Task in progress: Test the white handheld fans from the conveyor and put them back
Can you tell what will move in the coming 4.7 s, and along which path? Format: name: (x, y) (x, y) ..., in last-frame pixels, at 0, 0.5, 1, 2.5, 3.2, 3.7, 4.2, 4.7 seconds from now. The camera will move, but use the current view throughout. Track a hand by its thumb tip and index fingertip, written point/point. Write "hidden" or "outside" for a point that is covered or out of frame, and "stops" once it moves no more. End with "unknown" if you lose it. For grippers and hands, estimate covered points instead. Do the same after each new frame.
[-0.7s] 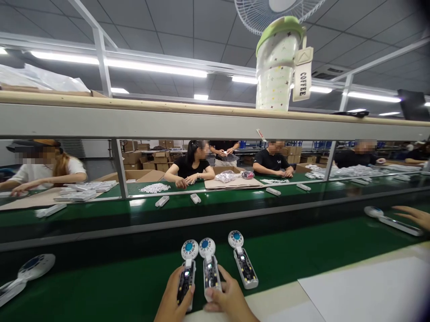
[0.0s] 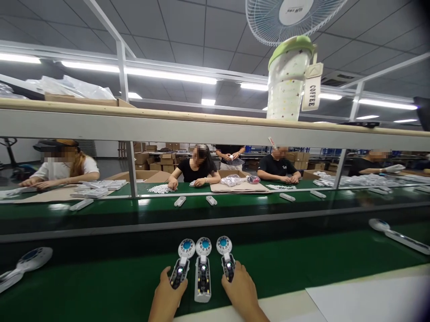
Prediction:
white handheld fan: (181, 264) (185, 280) (201, 280) (181, 306) (182, 298) (183, 293) (188, 286) (199, 300)
white handheld fan: (227, 259) (229, 276) (221, 285) (211, 301) (215, 295) (216, 292) (216, 289) (223, 301)
left hand: (184, 276)/(170, 266) (198, 284)/(188, 274) (202, 291)/(197, 276) (206, 307)/(205, 286) (205, 305)/(204, 288) (205, 306)/(203, 286) (205, 298)/(205, 284) (204, 303)/(201, 283)
right hand: (227, 275)/(234, 262) (225, 275)/(225, 270) (223, 299)/(217, 284) (222, 297)/(221, 286) (223, 296)/(223, 285) unknown

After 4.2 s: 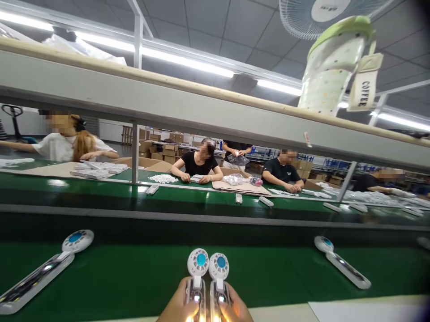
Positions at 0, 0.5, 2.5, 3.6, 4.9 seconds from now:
white handheld fan: (197, 288) (209, 306) (216, 286) (180, 267) (141, 266)
white handheld fan: (220, 291) (236, 311) (240, 290) (176, 254) (176, 254)
white handheld fan: (341, 263) (341, 263) (341, 263) (341, 263) (231, 297)
left hand: (203, 298)/(203, 281) (202, 303)/(199, 280) (204, 306)/(200, 279) (178, 258)/(165, 248) (185, 289)/(202, 266)
right hand: (223, 297)/(214, 281) (222, 297)/(220, 280) (221, 305)/(218, 277) (250, 259)/(250, 248) unknown

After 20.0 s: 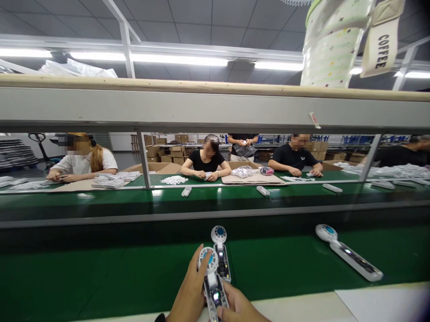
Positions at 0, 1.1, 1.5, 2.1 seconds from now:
white handheld fan: (213, 283) (229, 251) (219, 244) (219, 244)
white handheld fan: (221, 250) (196, 253) (231, 268) (218, 279)
left hand: (204, 279)/(210, 252) (198, 268)/(197, 250) (222, 302)/(229, 278) (209, 272)/(213, 252)
right hand: (218, 311)/(206, 286) (233, 262)/(246, 245) (227, 277)/(218, 264) (221, 296)/(210, 273)

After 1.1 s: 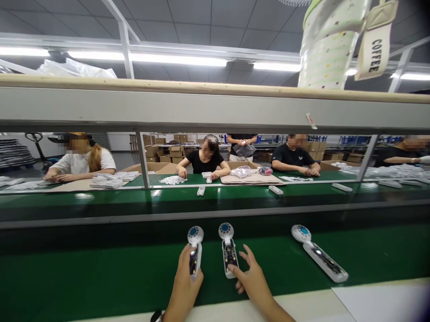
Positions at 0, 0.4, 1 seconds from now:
white handheld fan: (228, 250) (218, 243) (218, 243)
white handheld fan: (195, 252) (232, 268) (218, 277)
left hand: (197, 268)/(196, 249) (221, 301)/(228, 276) (208, 271)/(212, 251)
right hand: (232, 261)/(244, 244) (226, 276)/(217, 263) (220, 294)/(209, 272)

